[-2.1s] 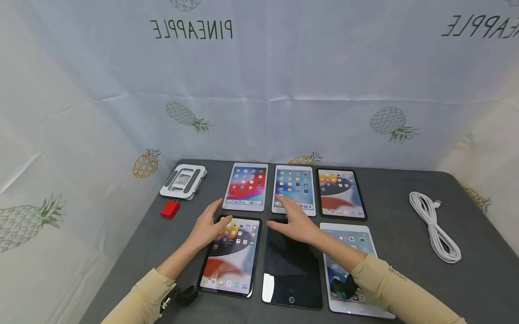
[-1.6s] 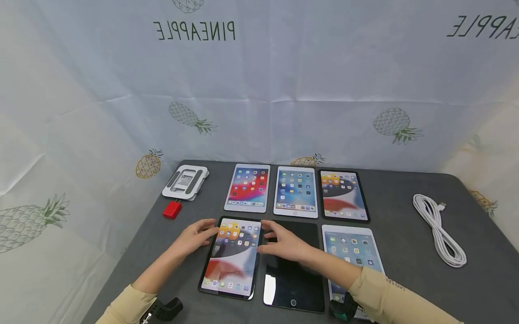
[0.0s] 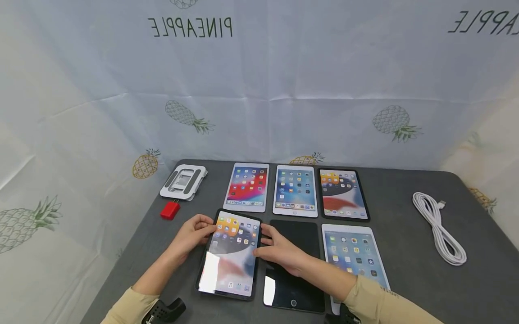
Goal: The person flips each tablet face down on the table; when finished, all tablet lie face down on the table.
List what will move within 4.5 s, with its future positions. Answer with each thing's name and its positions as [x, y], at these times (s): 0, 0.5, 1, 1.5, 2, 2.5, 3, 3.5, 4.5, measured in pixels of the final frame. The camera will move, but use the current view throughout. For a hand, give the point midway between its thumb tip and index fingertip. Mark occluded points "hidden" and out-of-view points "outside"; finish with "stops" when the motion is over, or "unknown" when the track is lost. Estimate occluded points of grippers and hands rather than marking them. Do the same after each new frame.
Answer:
silver tablet with black bezel: [232, 253] [237, 248] [244, 247] [246, 248] [250, 247] [251, 248] [254, 249] [255, 248] [239, 250]
left hand: [213, 228] [225, 219] [238, 217] [244, 217] [251, 223] [260, 262] [261, 269] [260, 267] [256, 277]
right hand: [256, 241] [256, 238] [256, 241] [252, 204] [248, 203] [254, 205] [256, 206] [258, 206] [257, 215]

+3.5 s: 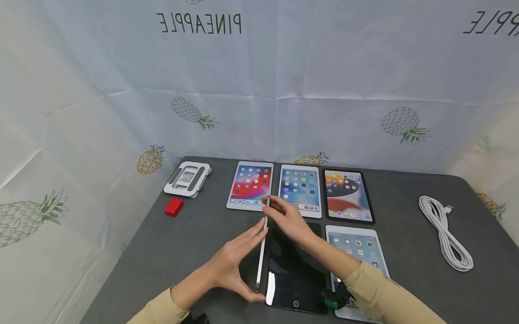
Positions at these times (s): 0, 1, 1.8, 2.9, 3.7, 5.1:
silver tablet with black bezel: [259, 248] [243, 249] [240, 252] stops
left hand: [264, 267] [260, 277] [256, 281] [255, 280] [276, 241] [271, 242]
right hand: [263, 205] [261, 214] [262, 224] [262, 225] [286, 215] [323, 240]

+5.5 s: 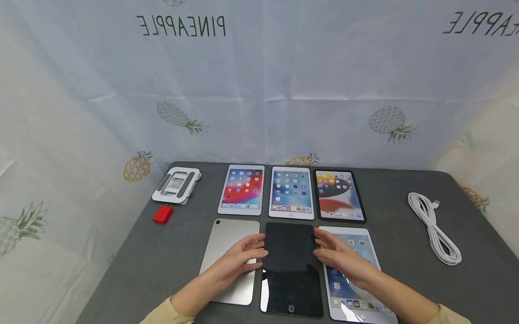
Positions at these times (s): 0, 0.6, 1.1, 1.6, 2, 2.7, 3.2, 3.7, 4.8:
left hand: [265, 246] [264, 245] [272, 245] [275, 243] [274, 243] [293, 257] [299, 294] [301, 292] [312, 293]
right hand: [315, 242] [313, 241] [308, 240] [277, 215] [269, 217] [283, 210] [289, 210] [290, 212] [301, 211]

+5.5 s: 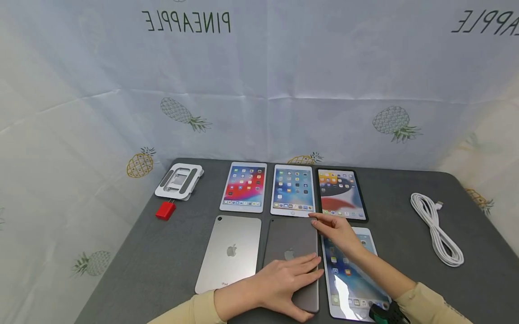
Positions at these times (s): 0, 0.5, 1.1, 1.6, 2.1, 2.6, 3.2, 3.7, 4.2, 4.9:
right hand: [312, 220] [311, 225] [310, 227] [310, 227] [312, 227] [321, 221] [355, 232] [373, 246] stops

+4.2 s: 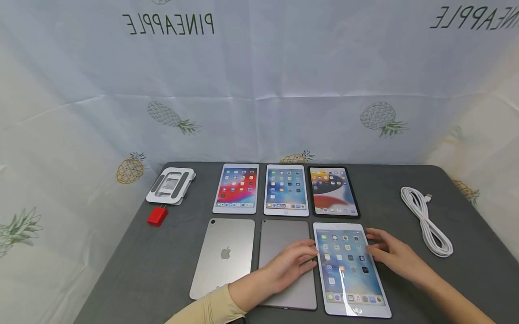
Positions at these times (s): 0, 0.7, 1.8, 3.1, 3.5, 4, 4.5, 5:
gold tablet with white bezel: [349, 267] [347, 266] [338, 258] [343, 261] [335, 261] [334, 259] [346, 262] [351, 261]
left hand: [315, 251] [315, 249] [321, 248] [342, 282] [347, 283] [350, 284] [349, 289] [349, 293]
right hand: [367, 242] [366, 243] [350, 238] [317, 215] [320, 209] [322, 206] [339, 206] [350, 208]

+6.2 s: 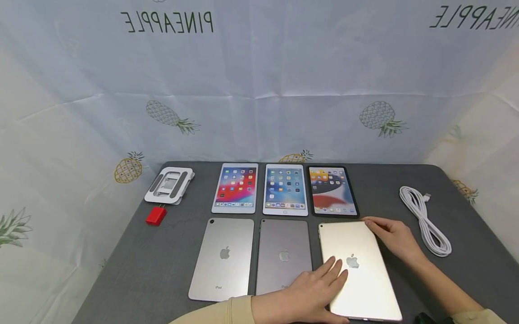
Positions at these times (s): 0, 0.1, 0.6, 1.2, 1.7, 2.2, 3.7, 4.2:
left hand: [350, 301] [350, 301] [349, 301] [348, 302] [349, 301] [349, 304] [227, 197] [206, 200]
right hand: [368, 222] [367, 223] [365, 228] [364, 231] [364, 231] [364, 231] [282, 209] [258, 210]

